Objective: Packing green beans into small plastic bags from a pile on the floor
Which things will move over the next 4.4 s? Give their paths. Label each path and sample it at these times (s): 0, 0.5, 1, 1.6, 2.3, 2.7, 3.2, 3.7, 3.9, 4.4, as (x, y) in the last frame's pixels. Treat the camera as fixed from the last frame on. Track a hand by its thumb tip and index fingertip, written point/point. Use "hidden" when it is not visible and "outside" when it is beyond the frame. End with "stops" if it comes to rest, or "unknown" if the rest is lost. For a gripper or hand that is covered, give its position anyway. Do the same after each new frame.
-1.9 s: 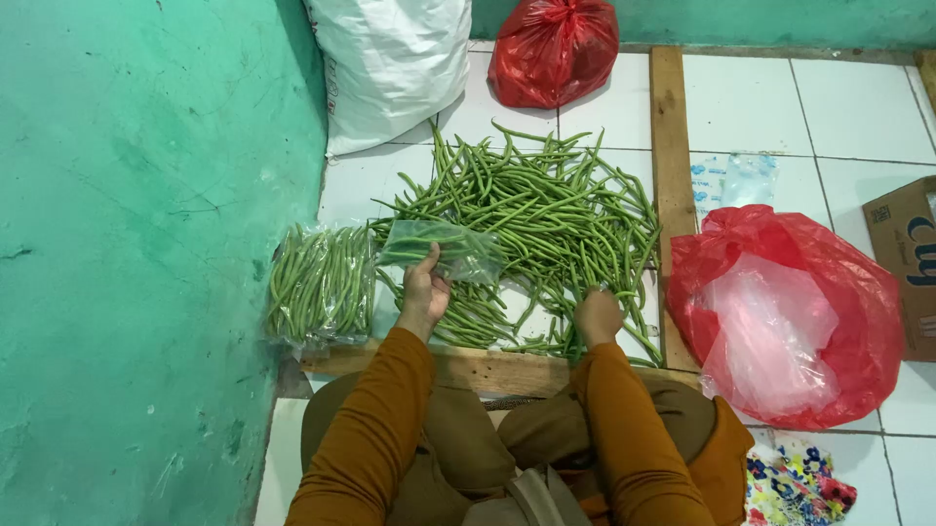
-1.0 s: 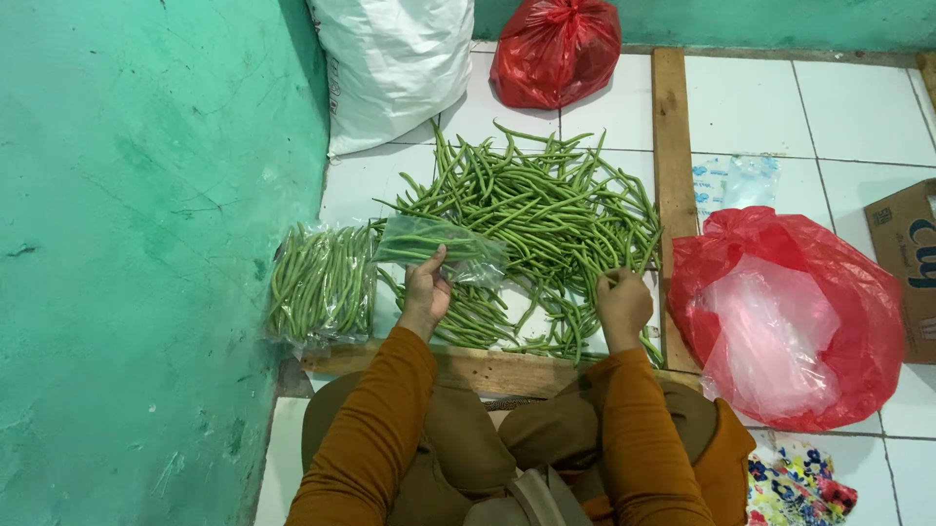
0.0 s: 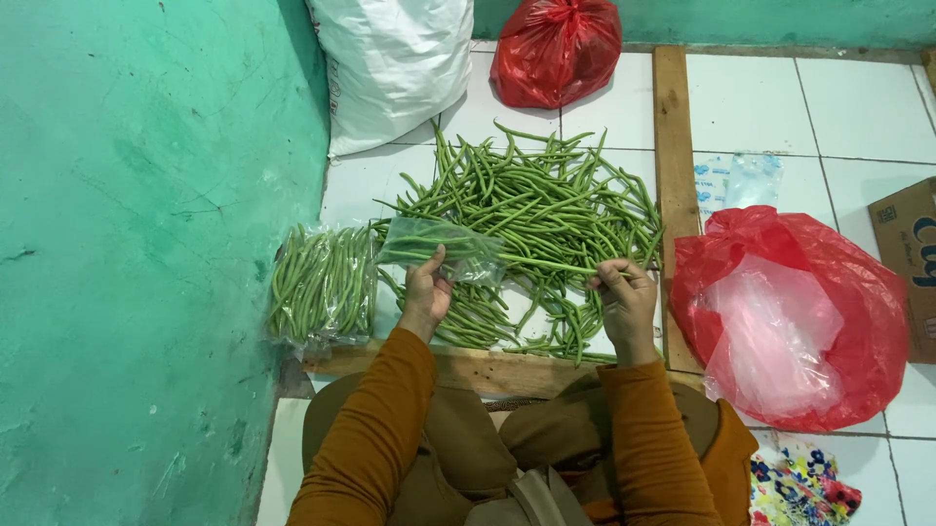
clear plastic bag of green beans: (440, 248) (446, 248) (457, 248) (465, 254) (473, 258) (472, 261) (463, 258) (487, 277) (492, 284) (498, 288)
long green bean: (548, 264) (508, 261) (481, 261) hidden hidden hidden hidden hidden hidden hidden
left hand: (442, 249)/(442, 253) (457, 253)/(457, 259) (473, 264)/(455, 275) (491, 271)/(483, 274) (501, 279)/(496, 274) (490, 269)/(484, 273) (473, 265)/(471, 264) (491, 292)/(494, 276) (497, 302)/(485, 290) (510, 312)/(498, 290)
right hand: (605, 263)/(603, 266) (566, 276)/(567, 268) (528, 292)/(529, 278) (516, 299)/(516, 290) (516, 304)/(530, 275) (514, 299)/(518, 291) (527, 294)/(527, 296) (512, 301)/(516, 289) (508, 304)/(511, 299) (511, 303)/(518, 310)

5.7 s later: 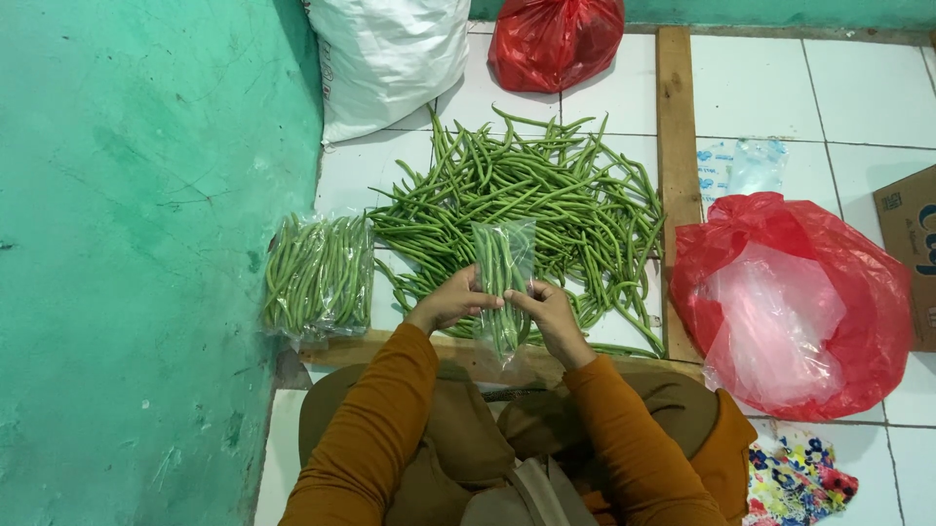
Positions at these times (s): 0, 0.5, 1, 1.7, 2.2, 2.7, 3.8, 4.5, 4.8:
clear plastic bag of green beans: (503, 283) (503, 286) (505, 284) (509, 292) (513, 293) (514, 294) (458, 257) (440, 250) (439, 249)
left hand: (500, 306)/(497, 280) (502, 304)/(498, 276) (504, 303)/(501, 275) (500, 305)/(505, 276) (506, 311)/(509, 279) (498, 309)/(504, 272) (451, 241)/(450, 238) (429, 236)/(439, 238) (419, 234)/(432, 235)
right hand: (508, 294)/(515, 299) (508, 289)/(516, 298) (511, 288)/(524, 299) (508, 289)/(522, 303) (495, 291)/(510, 302) (508, 288)/(523, 301) (493, 310)/(496, 273) (570, 302)/(567, 292) (561, 300)/(563, 296)

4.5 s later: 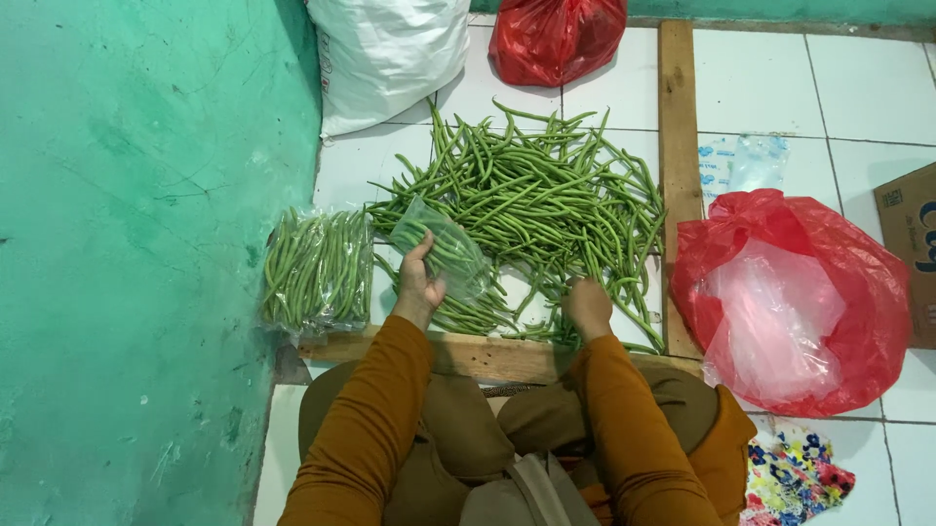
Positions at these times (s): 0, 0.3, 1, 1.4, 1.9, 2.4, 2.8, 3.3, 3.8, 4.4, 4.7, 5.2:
clear plastic bag of green beans: (440, 245) (439, 245) (428, 244) (427, 245) (425, 243) (425, 241) (426, 240) (432, 237) (455, 240) (463, 243) stops
long curved green bean: hidden hidden (568, 250) (552, 246) (501, 237) (449, 270) (459, 262) (467, 249) (477, 244) hidden hidden hidden
left hand: (429, 231)/(439, 233) (419, 229)/(432, 230) (408, 239)/(420, 239) (404, 243)/(417, 243) (403, 241)/(417, 240) (407, 236)/(414, 235) (404, 234)/(414, 235) (427, 228)/(425, 226) (467, 248)/(454, 236) (484, 262)/(477, 244) (481, 257)/(470, 248) (487, 262)/(480, 250)
right hand: (570, 298)/(567, 289) (561, 296)/(563, 292) (613, 241)/(613, 240) (636, 251)/(629, 245) (575, 260)/(576, 255) (508, 297)/(511, 280) (521, 295)/(518, 278) (519, 289)/(523, 273) (516, 283)/(523, 277) (519, 282)/(524, 279) (524, 280)/(522, 281) (512, 284)/(515, 272)

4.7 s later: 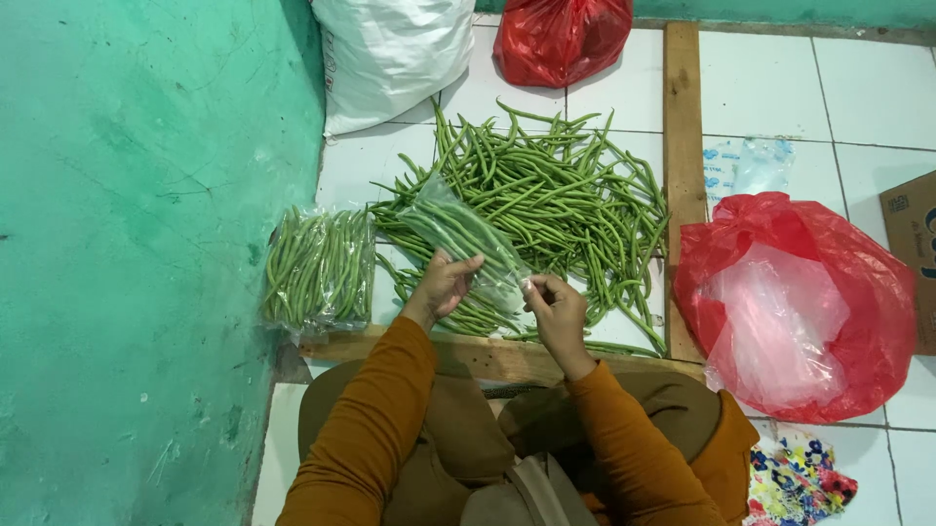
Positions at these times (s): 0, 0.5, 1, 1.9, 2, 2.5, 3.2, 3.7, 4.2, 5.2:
clear plastic bag of green beans: (464, 243) (468, 245) (474, 250) (461, 283) (448, 294) (360, 288) (311, 291) (297, 280) (282, 279) (372, 288)
left hand: (483, 258)/(472, 249) (489, 263)/(482, 251) (493, 279)/(486, 260) (472, 276)/(474, 273) (477, 285)/(474, 280) (332, 273)/(345, 268) (329, 327)/(322, 321) (335, 325)/(316, 302) (354, 339)/(333, 301) (389, 321)/(384, 292)
right hand: (526, 282)/(524, 283) (514, 286)/(518, 273) (519, 287)/(538, 267) (498, 306)/(506, 256) (482, 312)/(479, 265) (426, 264)/(419, 259) (345, 235)/(352, 229) (354, 228)/(365, 216) (324, 280)/(302, 261) (554, 332)/(554, 310)

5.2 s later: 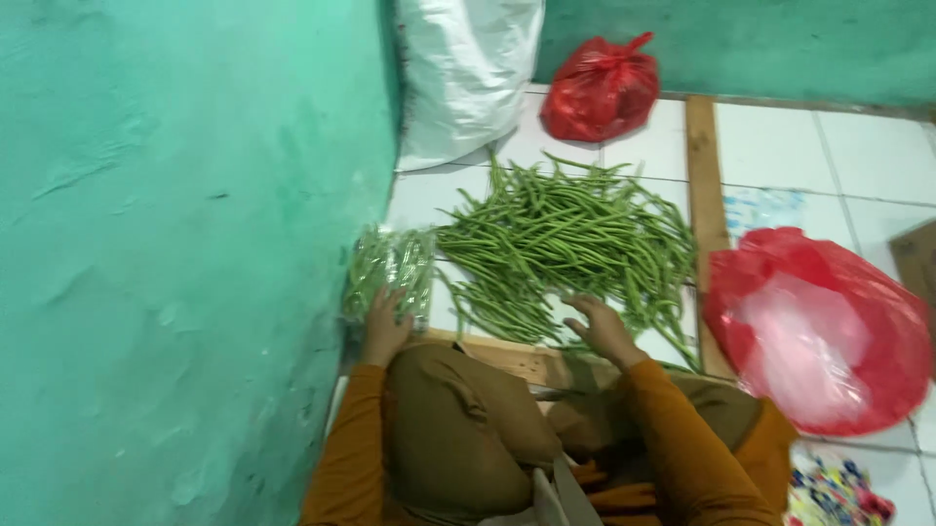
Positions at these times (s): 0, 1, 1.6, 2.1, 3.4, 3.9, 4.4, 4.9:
empty clear plastic bag: hidden hidden hidden hidden (788, 314) (749, 266) (558, 254) (531, 253)
left hand: (411, 314)/(406, 287) (732, 328)/(745, 315) (713, 356)/(725, 339) (715, 362)/(724, 345) (758, 368)/(799, 324) (730, 334)/(715, 291) (515, 233)/(507, 225) (484, 258)/(478, 250)
right hand: (563, 320)/(562, 301) (734, 335)/(735, 322) (724, 349)/(739, 326) (718, 357)/(719, 356) (802, 354)/(806, 351) (788, 307)/(791, 302) (620, 268)/(615, 262) (602, 248)/(587, 233)

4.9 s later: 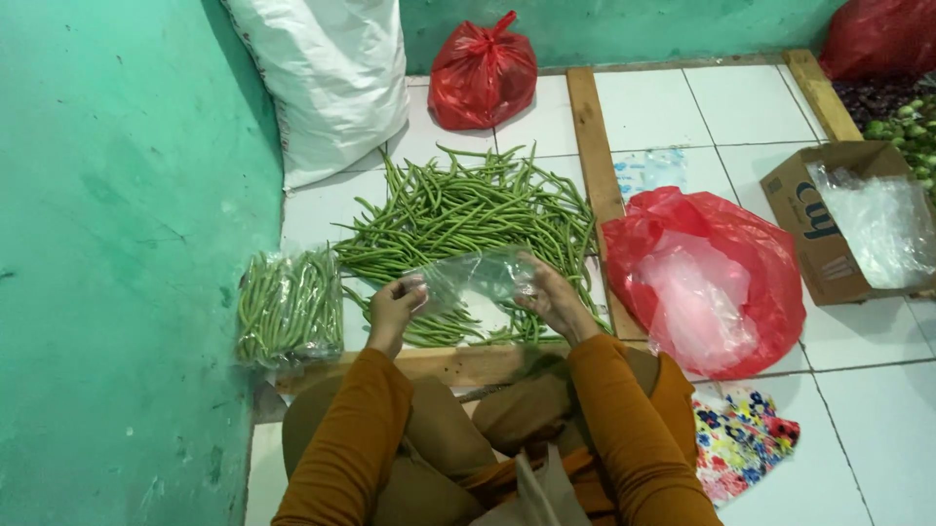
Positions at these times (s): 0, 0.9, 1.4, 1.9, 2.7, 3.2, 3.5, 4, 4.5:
empty clear plastic bag: (471, 278) (489, 296) (480, 286) (478, 283) (456, 267) (449, 265) (453, 265) (414, 259) (401, 255)
left hand: (426, 288)/(420, 280) (485, 297)/(481, 297) (480, 296)/(472, 300) (487, 302)/(481, 302) (464, 260)/(471, 253) (444, 263)/(461, 257) (473, 263)/(484, 260) (411, 255)/(427, 244) (397, 252)/(411, 238)
right hand: (535, 264)/(522, 250) (482, 299)/(485, 285) (500, 283)/(504, 275) (504, 281)/(497, 275) (498, 283)/(495, 269) (505, 282)/(504, 276) (495, 282)/(499, 278) (524, 274)/(521, 269) (529, 315)/(529, 305)

